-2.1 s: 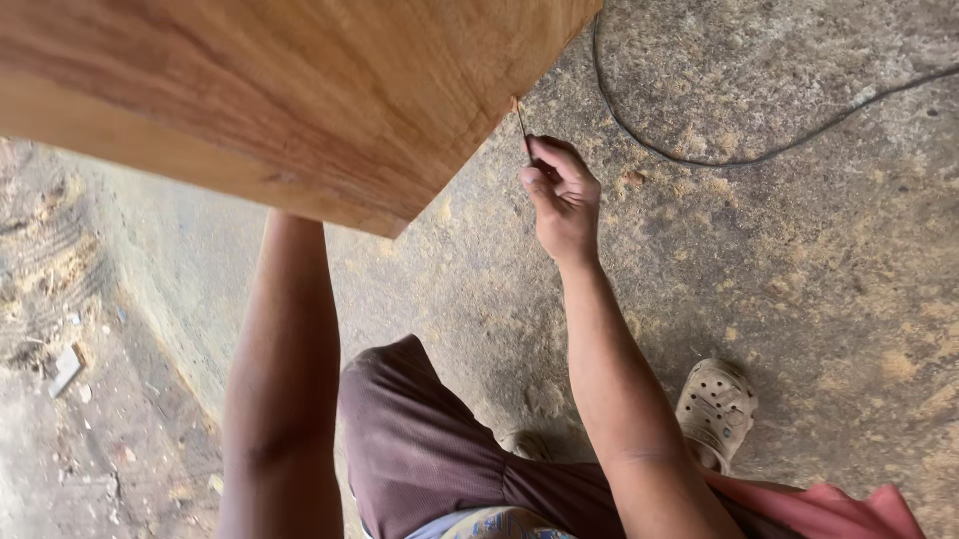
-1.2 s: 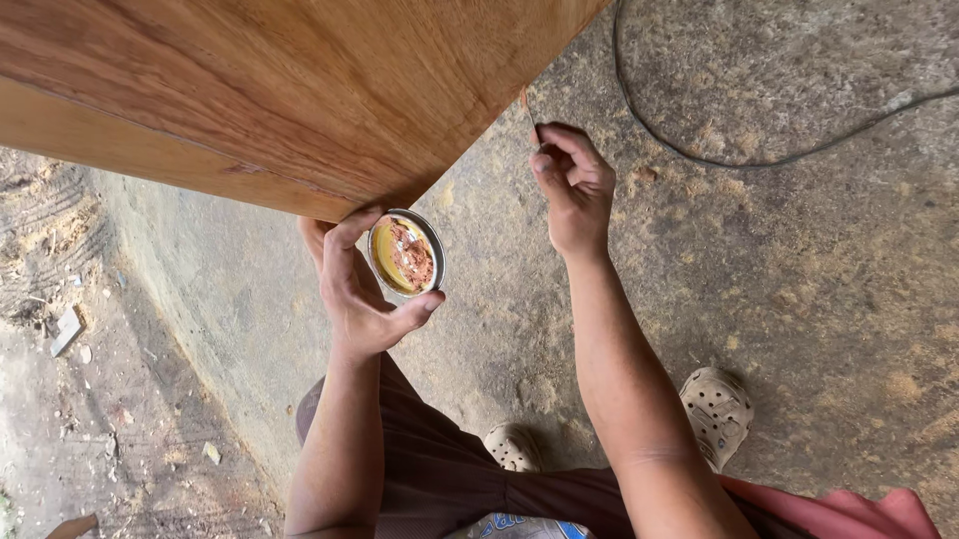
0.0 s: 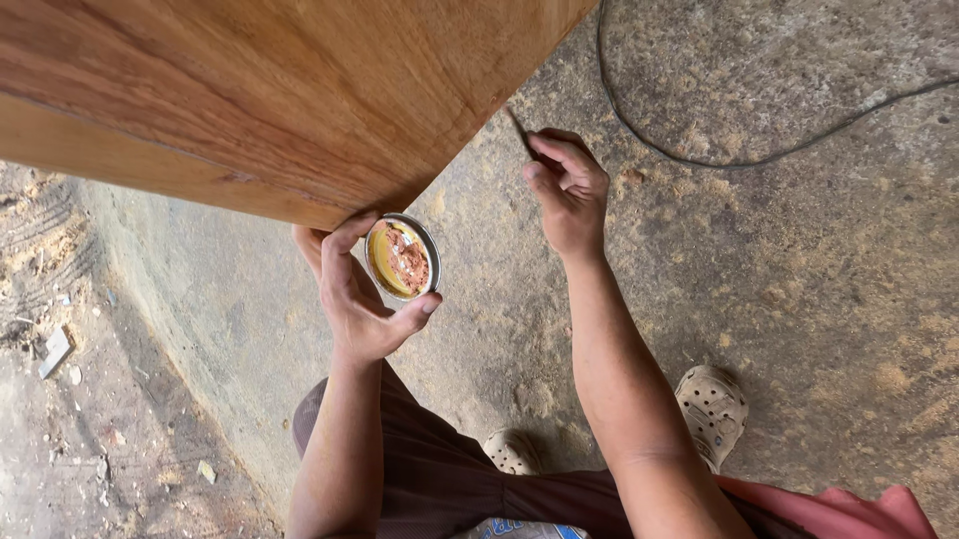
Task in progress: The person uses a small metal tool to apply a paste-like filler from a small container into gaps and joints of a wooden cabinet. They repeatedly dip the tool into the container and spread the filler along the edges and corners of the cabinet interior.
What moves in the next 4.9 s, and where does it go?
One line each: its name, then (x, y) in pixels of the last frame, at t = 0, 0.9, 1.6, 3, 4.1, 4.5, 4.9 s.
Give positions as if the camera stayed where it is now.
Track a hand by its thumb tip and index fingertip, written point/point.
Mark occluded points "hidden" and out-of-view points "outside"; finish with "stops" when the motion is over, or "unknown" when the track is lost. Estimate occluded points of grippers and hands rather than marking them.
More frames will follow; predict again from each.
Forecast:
small metal putty knife: (524, 139) (584, 63) (589, 75) (579, 72) (591, 52) (600, 61) (604, 47)
right hand: (523, 165)/(526, 141) (575, 97)/(582, 73) (572, 103)/(586, 74) (578, 100)/(588, 73) (579, 92)/(598, 63) (596, 84)/(605, 58) (601, 83)/(608, 55)

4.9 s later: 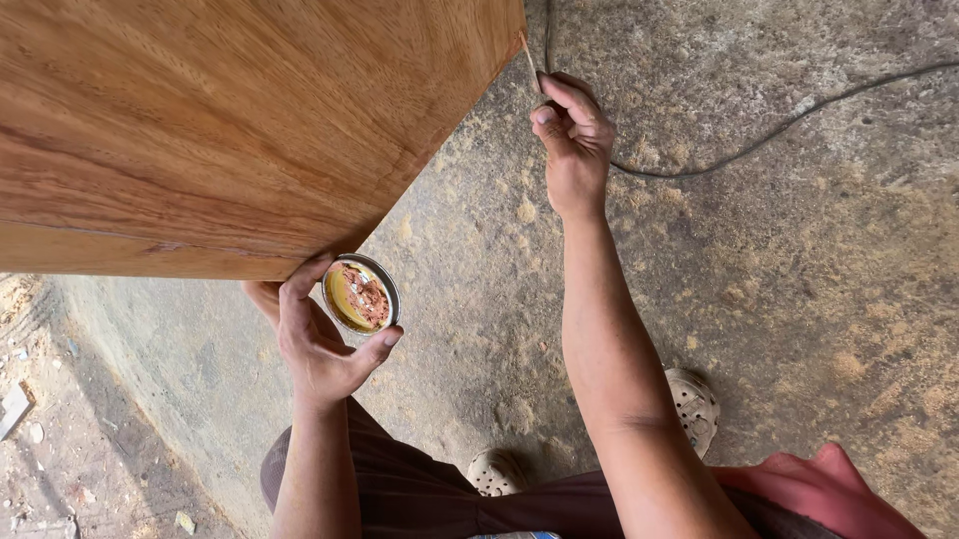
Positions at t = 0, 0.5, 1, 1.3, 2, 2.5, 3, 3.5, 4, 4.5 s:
small round tin of wood filler: (360, 293) (360, 297) (355, 295) (355, 307) (354, 305) (326, 332) (320, 329) (344, 316) (356, 309) (360, 311)
small metal putty knife: (536, 81) (540, 91) (521, 105) (527, 130) (517, 96) (518, 122) (496, 201) (424, 298) (386, 319) (384, 318)
left hand: (406, 327)/(331, 267) (405, 326)/(327, 261) (397, 336)/(328, 268) (395, 342)/(327, 271) (389, 343)/(329, 266) (334, 390)/(310, 287) (358, 367)/(290, 293) (373, 343)/(315, 283) (383, 333)/(321, 280) (390, 334)/(326, 282)
right hand: (538, 114)/(541, 88) (531, 114)/(541, 86) (523, 133)/(530, 103) (525, 135)/(527, 110) (514, 123)/(522, 95) (517, 142)/(521, 115) (506, 211)/(498, 202) (450, 295)/(436, 286) (410, 314)/(398, 308) (411, 316)/(397, 311)

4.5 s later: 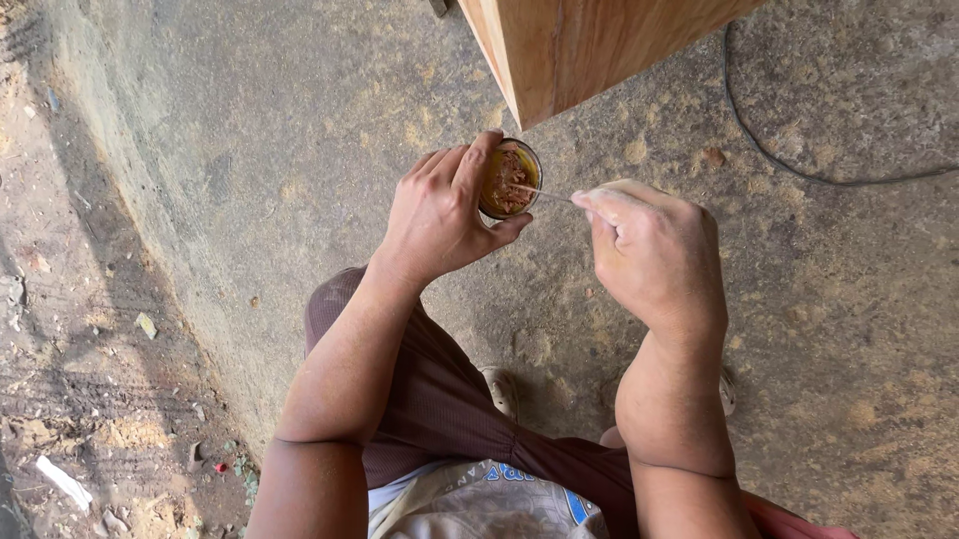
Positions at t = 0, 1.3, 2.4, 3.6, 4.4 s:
small round tin of wood filler: (508, 180) (516, 183) (469, 108) (463, 139) (465, 128)
small metal putty knife: (560, 198) (571, 188) (582, 135) (569, 159) (562, 145)
left hand: (523, 219)/(491, 129) (535, 223)/(499, 133) (485, 181)/(464, 56) (466, 194)/(472, 77) (470, 186)/(474, 78)
right hand: (595, 207)/(580, 196) (597, 193)/(589, 183) (590, 160)/(589, 142) (559, 173)/(567, 156) (562, 167)/(576, 144)

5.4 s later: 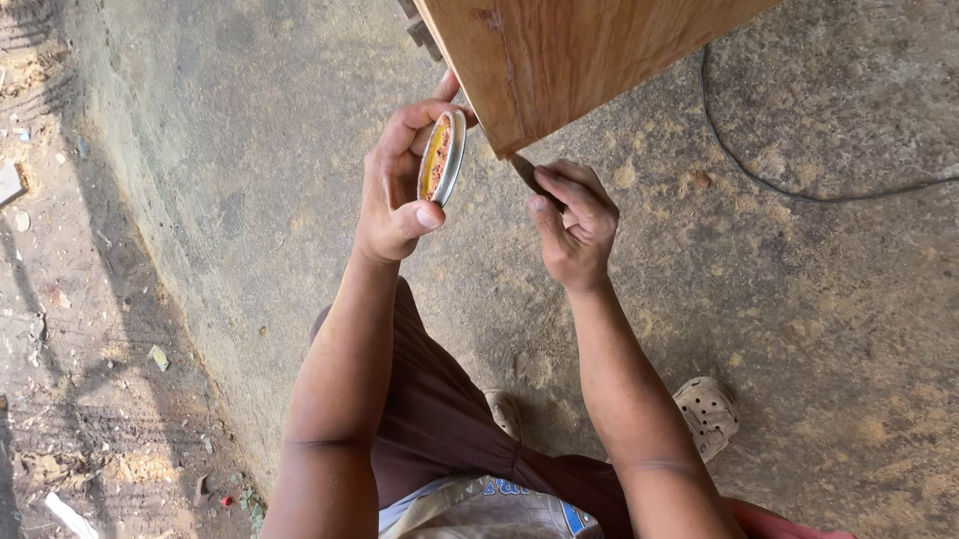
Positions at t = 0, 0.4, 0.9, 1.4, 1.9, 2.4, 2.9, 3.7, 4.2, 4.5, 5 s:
small round tin of wood filler: (441, 157) (435, 156) (438, 154) (431, 159) (435, 168) (452, 219) (527, 179) (516, 207) (515, 211) (522, 213) (527, 211)
small metal putty knife: (530, 177) (519, 179) (533, 182) (593, 164) (664, 165) hidden hidden hidden hidden hidden hidden
left hand: (442, 217)/(452, 114) (440, 210)/(450, 110) (434, 209)/(449, 104) (428, 212)/(447, 112) (439, 218)/(448, 119) (469, 287)/(442, 145) (563, 265)/(511, 123) (549, 277)/(514, 141) (539, 280)/(514, 147) (541, 284)/(518, 150) (551, 276)/(524, 146)
right hand: (541, 200)/(543, 178) (523, 199)/(529, 178) (538, 195)/(540, 172) (600, 196)/(596, 171) (653, 211)/(665, 175) unknown

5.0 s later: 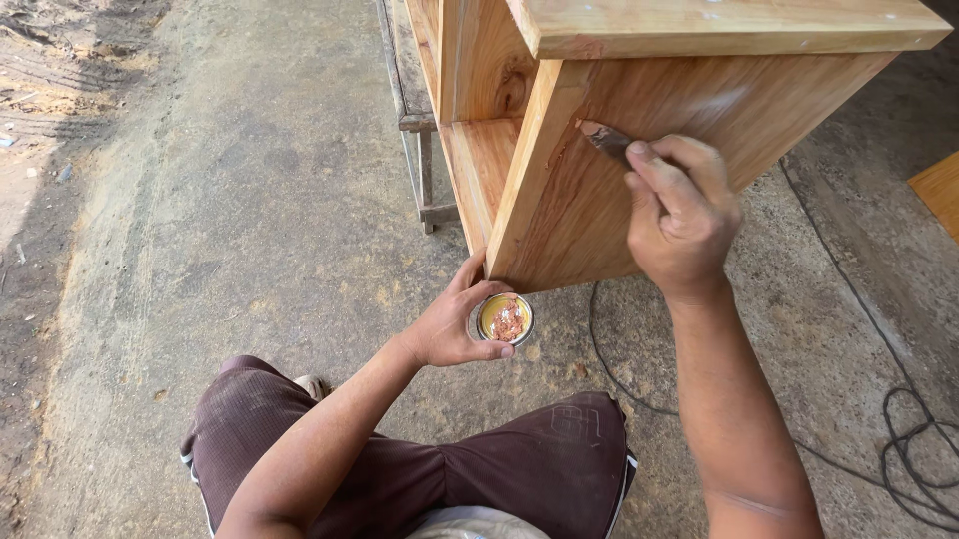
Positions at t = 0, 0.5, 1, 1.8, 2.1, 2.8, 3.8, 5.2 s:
small round tin of wood filler: (505, 319) (505, 318) (506, 318) (506, 317) (506, 317) (508, 321) (431, 279) (451, 169)
small metal putty knife: (616, 144) (586, 181) (576, 186) (589, 174) (585, 196) (600, 198) (531, 361) (380, 283)
left hand: (510, 352)/(510, 290) (510, 354)/(510, 293) (510, 355)/(509, 293) (510, 353)/(512, 291) (510, 354)/(511, 292) (510, 356)/(511, 293) (444, 315)/(440, 247) (444, 189)/(459, 137)
right hand: (634, 164)/(639, 144) (620, 189)/(601, 181) (616, 189)/(596, 183) (632, 186)/(609, 172) (602, 218)/(599, 202) (613, 229)/(601, 206) (543, 367)/(537, 352) (383, 296)/(387, 286)

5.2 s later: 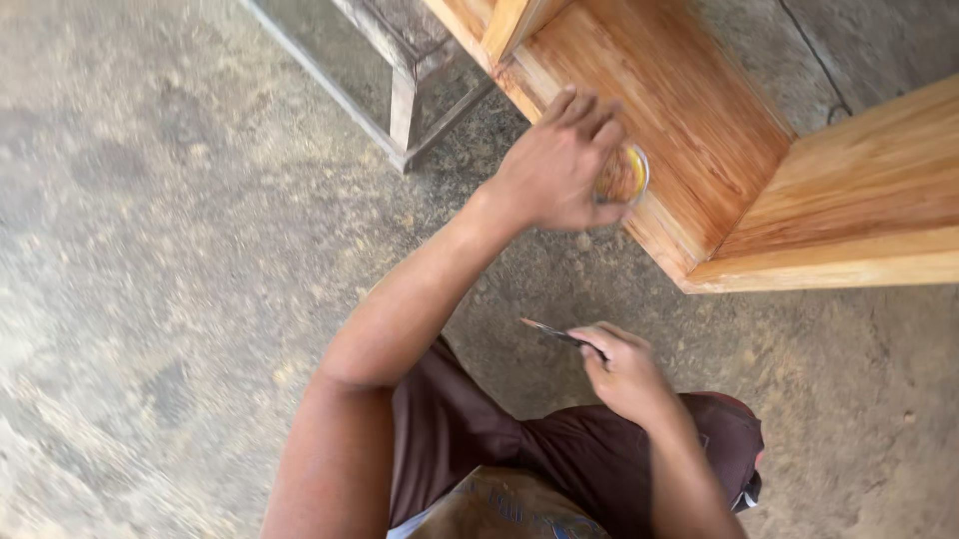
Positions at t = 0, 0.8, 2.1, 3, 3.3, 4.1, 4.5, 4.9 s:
small round tin of wood filler: (622, 174) (457, 141) (413, 105) (473, 124) (494, 134) (497, 142) (495, 142) (514, 148)
small metal putty knife: (562, 335) (623, 174) (469, 122) (540, 149) (549, 148) (552, 157) (546, 165) (579, 157)
left hand: (623, 205)/(610, 121) (482, 180)/(457, 89) (428, 147)/(394, 49) (489, 167)/(465, 78) (503, 176)/(484, 85) (507, 183)/(487, 97) (504, 182)/(485, 96) (523, 186)/(498, 110)
right hand: (585, 351)/(573, 335) (635, 195)/(631, 172) (508, 142)/(494, 123) (563, 163)/(554, 145) (582, 162)/(575, 147) (578, 167)/(571, 154) (568, 171)/(563, 156) (602, 172)/(596, 158)

